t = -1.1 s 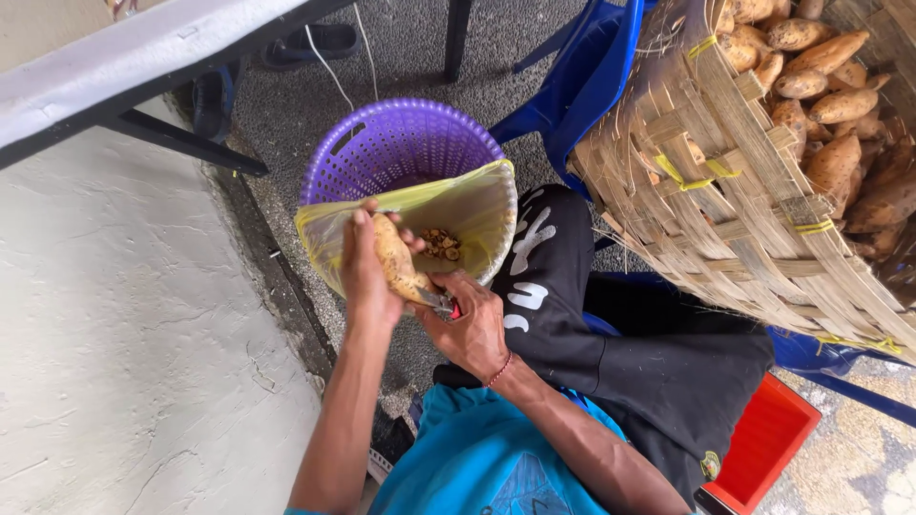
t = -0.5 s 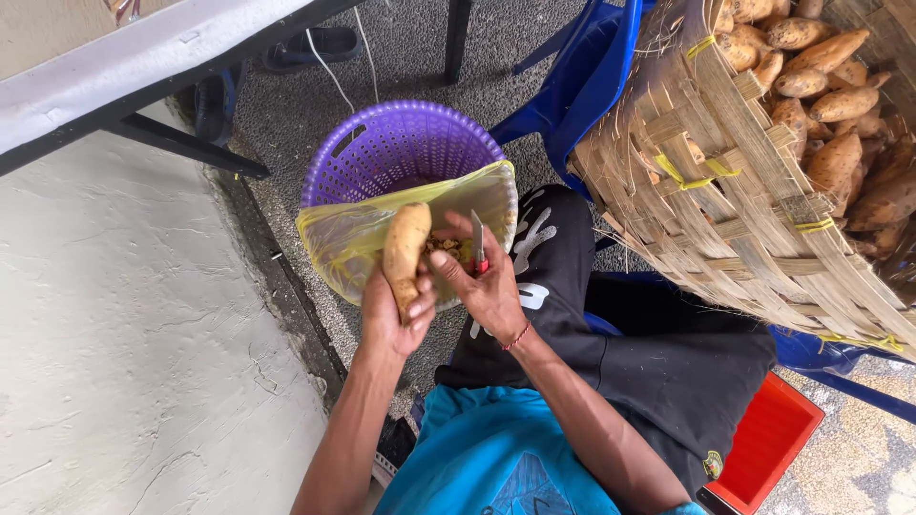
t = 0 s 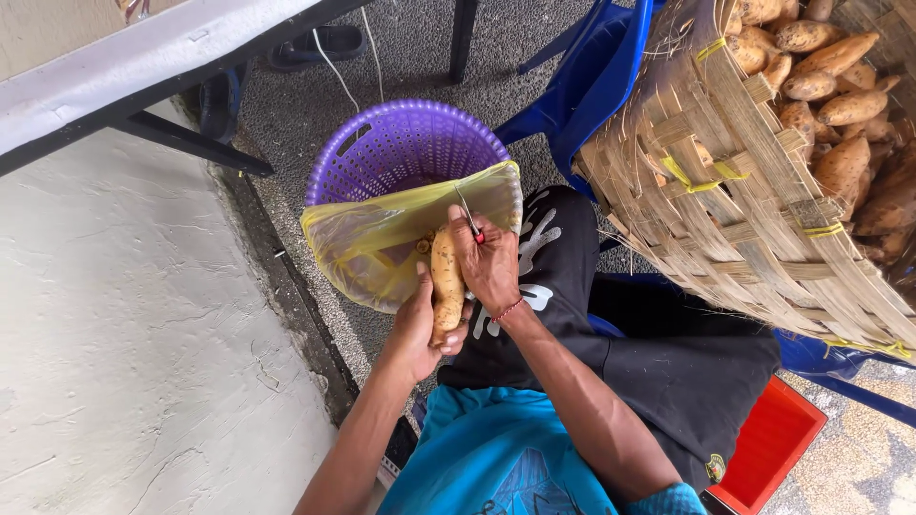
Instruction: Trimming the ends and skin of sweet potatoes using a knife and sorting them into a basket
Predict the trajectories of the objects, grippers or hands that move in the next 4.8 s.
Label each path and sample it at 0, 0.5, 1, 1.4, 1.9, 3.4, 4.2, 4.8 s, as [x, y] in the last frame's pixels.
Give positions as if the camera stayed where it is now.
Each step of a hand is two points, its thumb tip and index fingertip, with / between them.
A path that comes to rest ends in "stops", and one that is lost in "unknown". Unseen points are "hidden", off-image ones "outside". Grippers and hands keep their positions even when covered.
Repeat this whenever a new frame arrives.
pale sweet potato: [447, 279] [435, 272] [421, 269] [441, 273] [415, 239] [435, 262] stops
red-handled knife: [477, 232] [469, 256] [462, 259] [486, 229] [477, 281] [476, 291] [477, 287] [482, 284]
left hand: [423, 265]/[466, 295] [420, 261]/[449, 305] [410, 266]/[439, 300] [416, 257]/[441, 301] [398, 235]/[418, 230] [480, 296]/[446, 274] [479, 283]/[446, 289] [482, 286]/[449, 295]
right hand: [453, 212]/[454, 243] [425, 260]/[435, 238] [415, 258]/[431, 232] [446, 220]/[453, 234] [437, 278]/[453, 263] [474, 287]/[483, 288] [470, 287]/[481, 289] [472, 294]/[496, 295]

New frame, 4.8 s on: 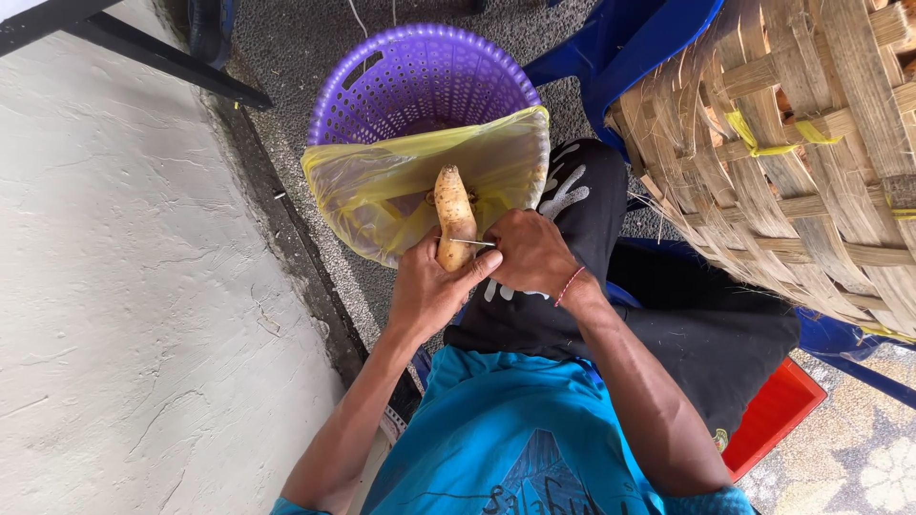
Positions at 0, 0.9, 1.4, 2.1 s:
left hand: [503, 250]/[465, 257] [499, 251]/[469, 243] [498, 259]/[462, 247] [497, 268]/[466, 267]

